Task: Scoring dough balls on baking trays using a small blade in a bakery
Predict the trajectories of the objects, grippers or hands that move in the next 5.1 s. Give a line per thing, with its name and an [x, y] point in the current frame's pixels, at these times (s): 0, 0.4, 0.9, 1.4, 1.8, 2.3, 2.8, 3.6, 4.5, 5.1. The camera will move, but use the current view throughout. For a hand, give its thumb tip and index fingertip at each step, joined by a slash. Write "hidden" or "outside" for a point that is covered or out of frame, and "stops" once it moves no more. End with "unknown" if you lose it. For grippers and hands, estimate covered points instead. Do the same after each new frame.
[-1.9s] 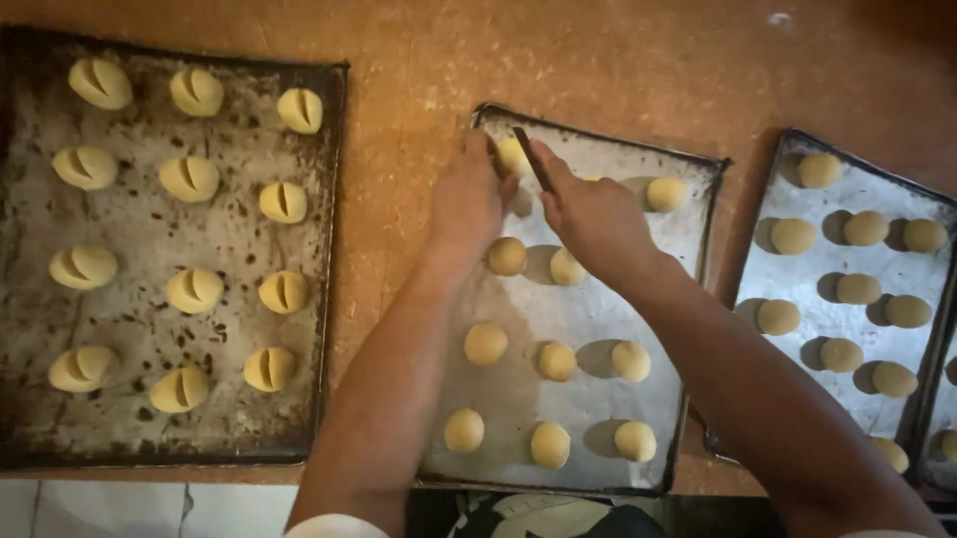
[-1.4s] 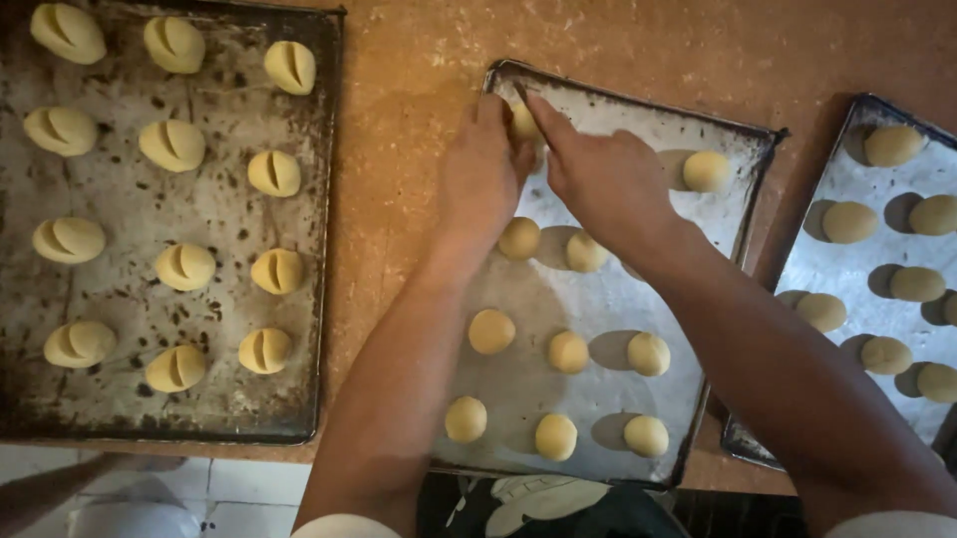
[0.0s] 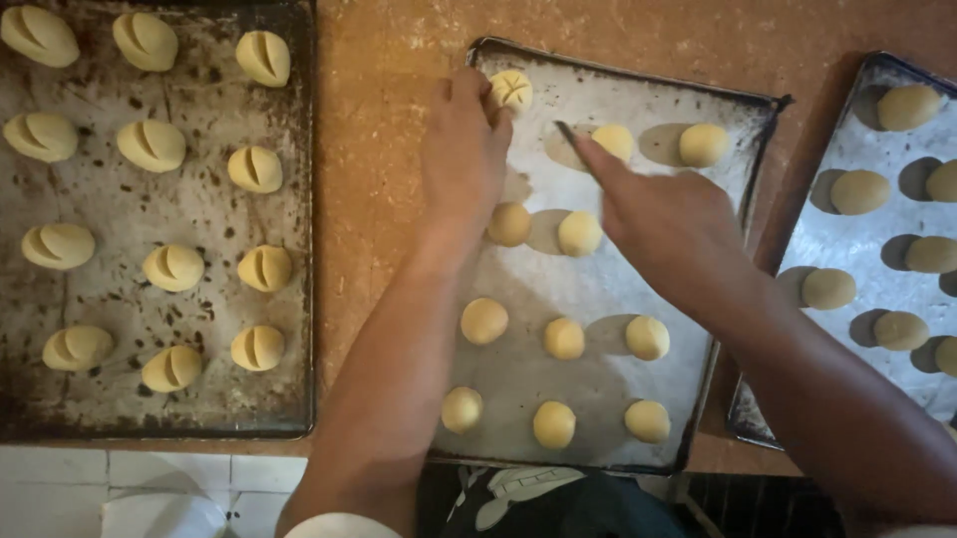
small metal scoring blade: [571, 140] [628, 150] [645, 173] [649, 186] [617, 130] [743, 168] [752, 182] [724, 102] [703, 240] [715, 239]
left hand: [505, 115]/[486, 91] [588, 178]/[567, 147] [586, 158]/[577, 135] [592, 149]/[591, 121] [584, 152]/[575, 132] [699, 182]/[683, 148] [695, 153]/[694, 119] [689, 144]/[683, 121] [666, 262]/[652, 244] [683, 259]/[659, 237]
right hand: [618, 196]/[578, 134] [660, 210]/[640, 151] [675, 232]/[654, 170] [678, 240]/[656, 183] [665, 202]/[631, 138] [758, 217]/[753, 154] [770, 237]/[764, 180] [742, 166]/[734, 106] [721, 294]/[713, 251] [743, 298]/[729, 255]

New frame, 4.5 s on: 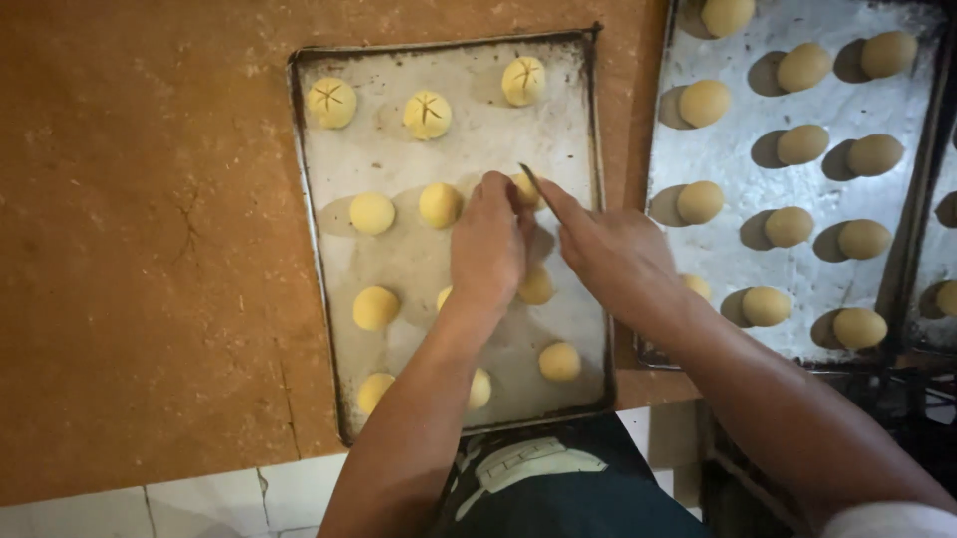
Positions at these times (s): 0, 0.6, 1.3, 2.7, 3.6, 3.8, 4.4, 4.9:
small metal scoring blade: [534, 182] [535, 179] [538, 183] [479, 242] [413, 195] [465, 228] [325, 223] [335, 225]
left hand: [526, 213]/[509, 199] [539, 207]/[508, 191] [543, 202]/[506, 191] [422, 223]/[406, 199] [437, 218]/[415, 210] [436, 220]/[417, 211] [365, 234]/[333, 232] [357, 231]/[324, 228]
right hand: [567, 229]/[546, 191] [581, 228]/[554, 190] [593, 211]/[557, 192] [521, 269]/[490, 241] [472, 235]/[437, 205] [506, 266]/[472, 235] [387, 256]/[347, 225] [389, 252]/[348, 225]

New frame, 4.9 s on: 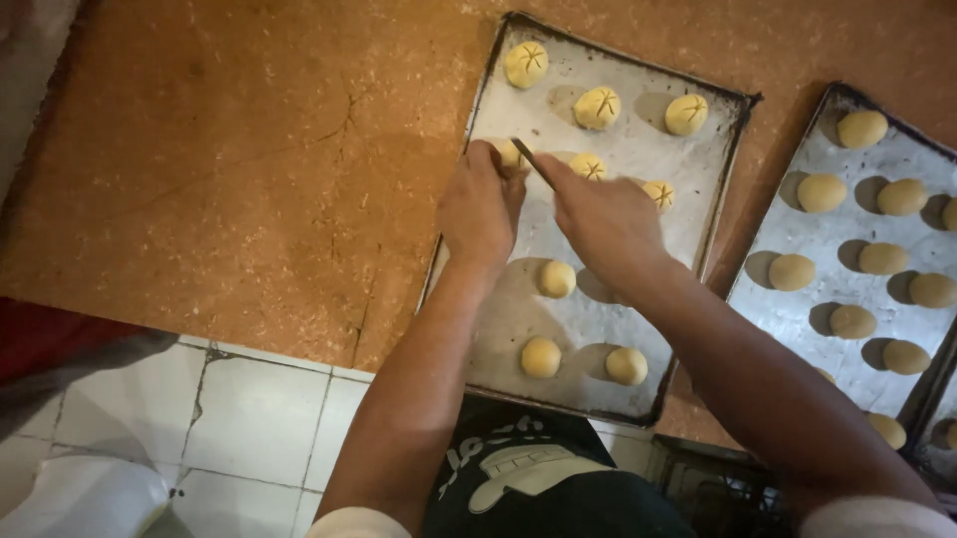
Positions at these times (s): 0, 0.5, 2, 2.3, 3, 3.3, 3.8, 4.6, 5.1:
small metal scoring blade: [529, 158] [555, 172] [523, 290] [479, 241] [487, 235] [585, 299] [575, 297] [596, 304] [635, 320]
left hand: [518, 177]/[494, 162] [510, 165]/[489, 146] [476, 264]/[464, 241] [483, 262]/[462, 250] [490, 259]/[468, 245] [514, 282]/[498, 259] [561, 299]/[541, 286] [559, 294]/[542, 261] [562, 288]/[543, 269]
right hand: [565, 200]/[541, 163] [582, 206]/[558, 174] [558, 337]/[526, 289] [519, 289]/[490, 242] [520, 285]/[496, 238] [612, 351]/[591, 299] [606, 348]/[584, 302] [627, 344]/[608, 317] [676, 374]/[646, 323]

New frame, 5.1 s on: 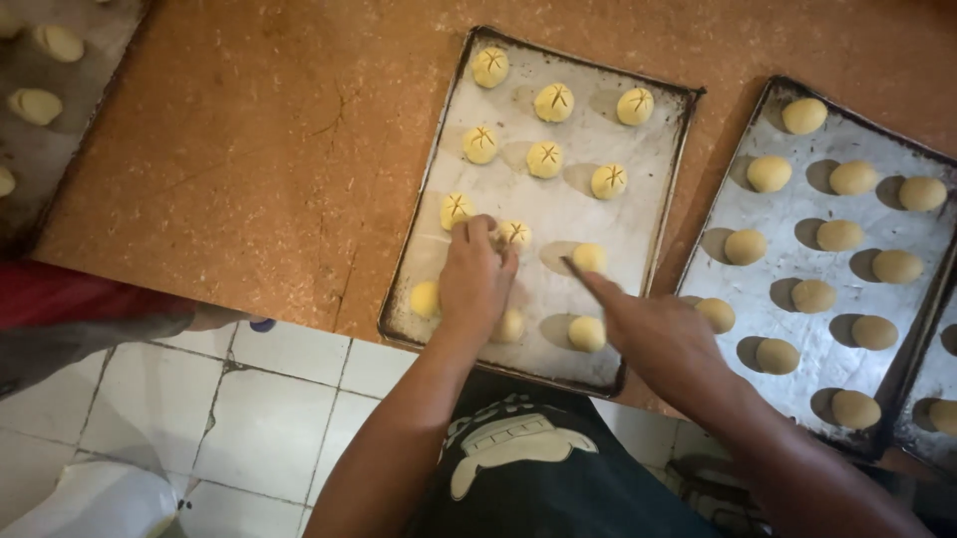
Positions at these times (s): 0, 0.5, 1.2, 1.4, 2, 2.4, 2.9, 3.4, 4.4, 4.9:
small metal scoring blade: [576, 272] [595, 250] [592, 236] [626, 280] [628, 274] [497, 308] [408, 294] [414, 286] [512, 345] [503, 325]
left hand: [515, 252]/[498, 234] [587, 277]/[565, 261] [588, 265]/[568, 253] [578, 256]/[571, 236] [575, 261]/[565, 246] [429, 317]/[407, 283] [422, 314]/[398, 295] [422, 301]/[404, 281] [432, 313]/[419, 289] [500, 340]/[481, 319]
right hand: [613, 318]/[587, 276] [631, 298]/[609, 262] [625, 276]/[605, 245] [653, 337]/[622, 274] [658, 323]/[632, 276] [519, 353]/[506, 300] [438, 346]/[419, 300] [441, 334]/[420, 289] [524, 392]/[511, 339] [541, 375]/[514, 335]

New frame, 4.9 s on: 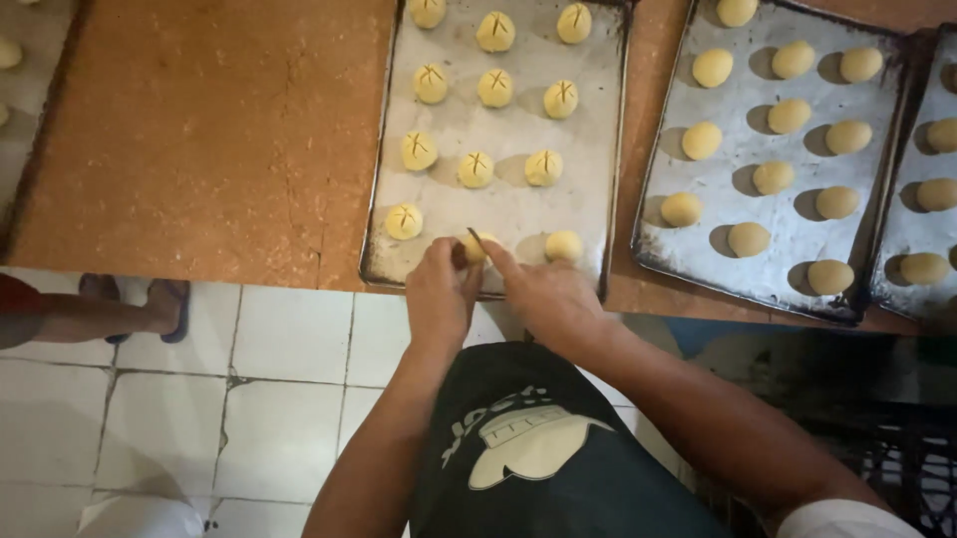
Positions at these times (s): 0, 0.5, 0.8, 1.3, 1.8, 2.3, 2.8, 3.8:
small metal scoring blade: [478, 241] [471, 233] [518, 273] [492, 250] [592, 256] [615, 268] [577, 241] [681, 371]
left hand: [481, 264]/[459, 247] [479, 259]/[455, 248] [458, 252]/[451, 237] [467, 255]/[450, 245] [569, 278]/[539, 253] [549, 254]/[540, 240] [556, 251]/[542, 239] [507, 304]/[528, 338]
right hand: [523, 285]/[490, 247] [519, 269]/[487, 238] [562, 302]/[530, 275] [541, 280]/[504, 250] [623, 301]/[600, 257] [661, 304]/[630, 276] [624, 281]/[589, 246] [718, 398]/[683, 366]

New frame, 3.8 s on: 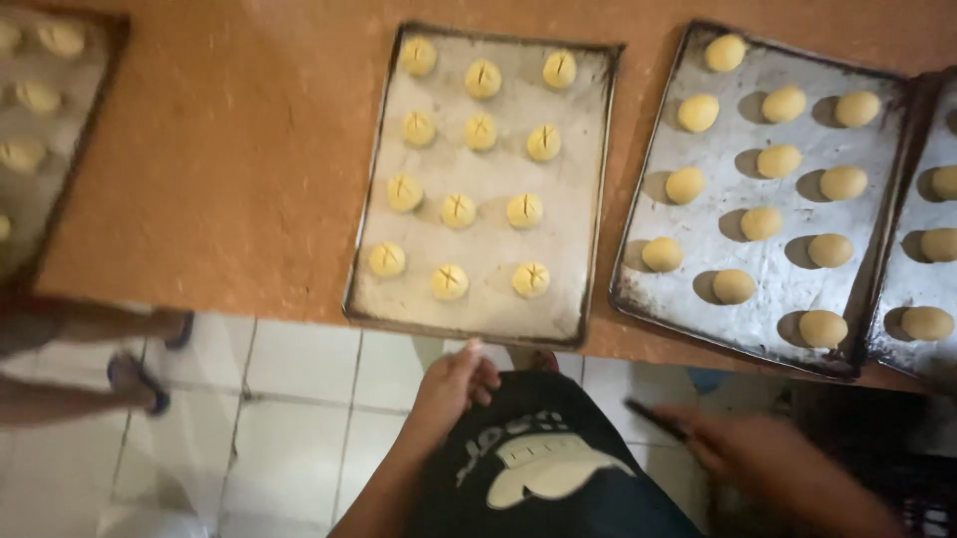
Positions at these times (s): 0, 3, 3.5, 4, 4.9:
small metal scoring blade: [655, 418] hidden hidden hidden [938, 208]
light metal baking tray of dough balls: [477, 182] hidden outside hidden hidden
round yellow dough ball: [782, 105] hidden hidden hidden [852, 148]

